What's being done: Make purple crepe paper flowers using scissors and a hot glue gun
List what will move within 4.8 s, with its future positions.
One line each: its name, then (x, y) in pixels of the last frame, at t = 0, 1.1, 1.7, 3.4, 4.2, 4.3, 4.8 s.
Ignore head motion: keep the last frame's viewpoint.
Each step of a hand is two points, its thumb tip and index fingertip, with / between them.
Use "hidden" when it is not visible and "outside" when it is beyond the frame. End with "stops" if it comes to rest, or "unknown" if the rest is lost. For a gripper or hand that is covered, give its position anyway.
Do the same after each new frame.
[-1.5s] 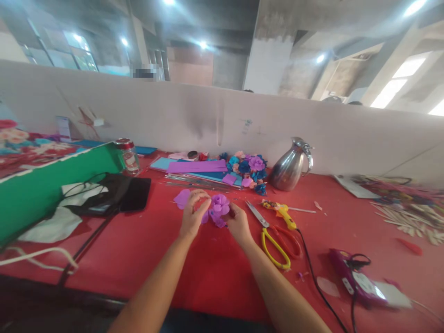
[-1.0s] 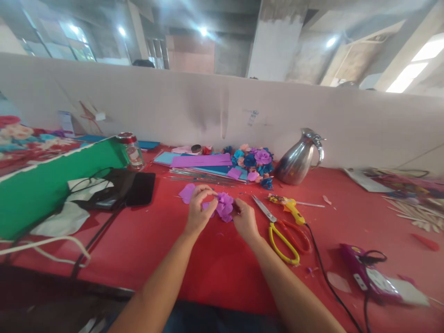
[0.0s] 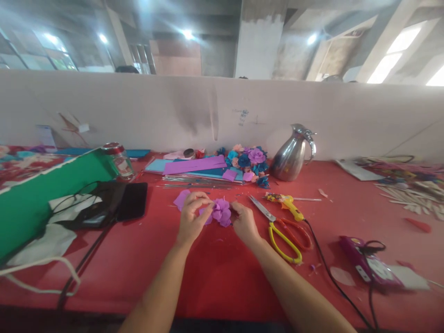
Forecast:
purple crepe paper flower: (221, 209) (221, 208) (222, 206) hidden (237, 190) stops
purple paper petal: (182, 199) (182, 199) (147, 227) (174, 210) (162, 200) (163, 199) (180, 204)
purple paper petal: hidden hidden (170, 213) (170, 213) (170, 201) (172, 199) (185, 202)
left hand: (212, 204)/(213, 205) (208, 202)/(209, 202) (143, 233)/(148, 226) (173, 213)/(173, 211) (167, 201)/(163, 198) (170, 199)/(166, 195) (177, 202)/(176, 197)

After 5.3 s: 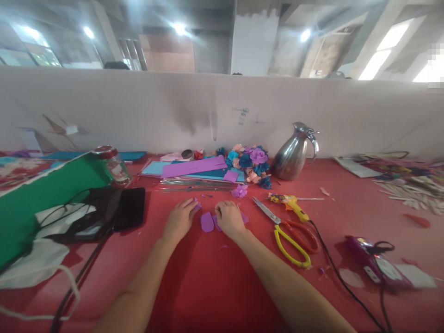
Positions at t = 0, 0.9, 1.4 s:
left hand: (196, 209)/(199, 204) (200, 216)/(200, 204) (146, 224)/(152, 223)
right hand: (219, 211)/(217, 211) (236, 216)/(228, 216) (229, 217)/(232, 225)

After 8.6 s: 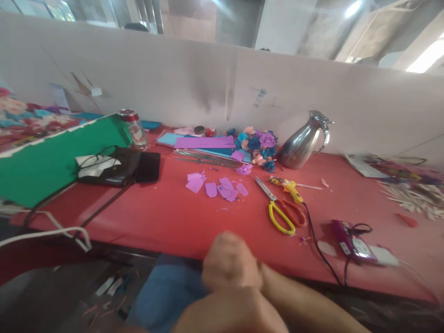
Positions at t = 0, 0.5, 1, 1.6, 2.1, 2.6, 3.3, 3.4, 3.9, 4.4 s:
right hand: (217, 236)/(211, 244) (211, 312)/(203, 311) unknown

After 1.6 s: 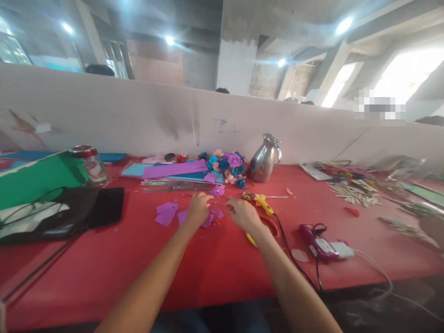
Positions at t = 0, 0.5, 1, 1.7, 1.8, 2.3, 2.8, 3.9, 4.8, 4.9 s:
left hand: (206, 204)/(212, 200) (195, 208)/(197, 210) (193, 205)/(196, 207) (197, 203)/(201, 199) (195, 203)/(200, 201) (199, 200)/(200, 197) (196, 197)/(192, 199) (192, 194)/(189, 190) (192, 201)/(196, 200) (188, 199)/(192, 198)
right hand: (231, 212)/(226, 210) (228, 202)/(226, 202) (221, 194)/(220, 195) unknown

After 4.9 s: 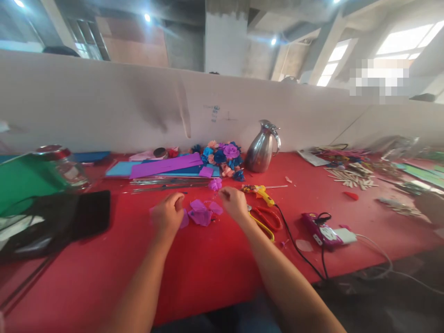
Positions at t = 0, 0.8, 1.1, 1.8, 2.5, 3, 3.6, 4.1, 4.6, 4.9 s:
purple paper petal: hidden (204, 201) (199, 202) (202, 200) (202, 200) (207, 201) (206, 202) (199, 197) (214, 226) (217, 227)
left hand: (181, 200)/(186, 198) (198, 202)/(198, 194) (200, 203)/(197, 204) (201, 203)/(198, 204) (198, 200)/(195, 209) (203, 205)/(204, 195) (206, 205)/(202, 208) (201, 200)/(196, 203) (213, 226)/(210, 224) (213, 226)/(213, 225)
right hand: (221, 195)/(217, 198) (213, 199)/(209, 199) (210, 197)/(206, 200) (208, 199)/(209, 200) (207, 198)/(208, 199) (210, 197)/(210, 200) (210, 198)/(209, 200) (222, 191)/(221, 191) (260, 188)/(264, 191) (257, 201)/(257, 201)

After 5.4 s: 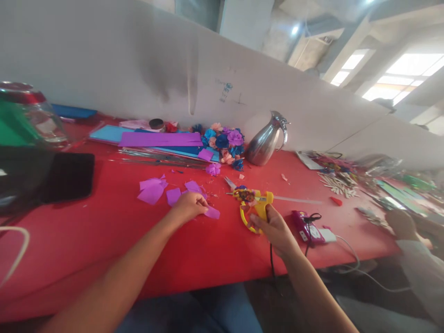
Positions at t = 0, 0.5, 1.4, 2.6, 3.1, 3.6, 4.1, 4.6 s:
yellow hot glue gun: (259, 201) (239, 212) (237, 207) (249, 193) (262, 180) (266, 182) stops
purple paper petal: (212, 213) (211, 212) (213, 215) (212, 214) (205, 182) (202, 178) (208, 181) (206, 182)
left hand: (207, 211)/(207, 210) (205, 211)/(207, 211) (208, 211)/(208, 211) (207, 211)/(207, 211) (201, 183)/(196, 185) (200, 181)/(193, 183) (201, 183)/(200, 174) (206, 188)/(200, 184)
right hand: (250, 215)/(252, 209) (238, 222)/(237, 218) (237, 216)/(239, 218) (248, 196)/(249, 203) (256, 178)/(260, 182) (209, 177)/(207, 180) (216, 178)/(215, 182) (214, 179)/(214, 182)

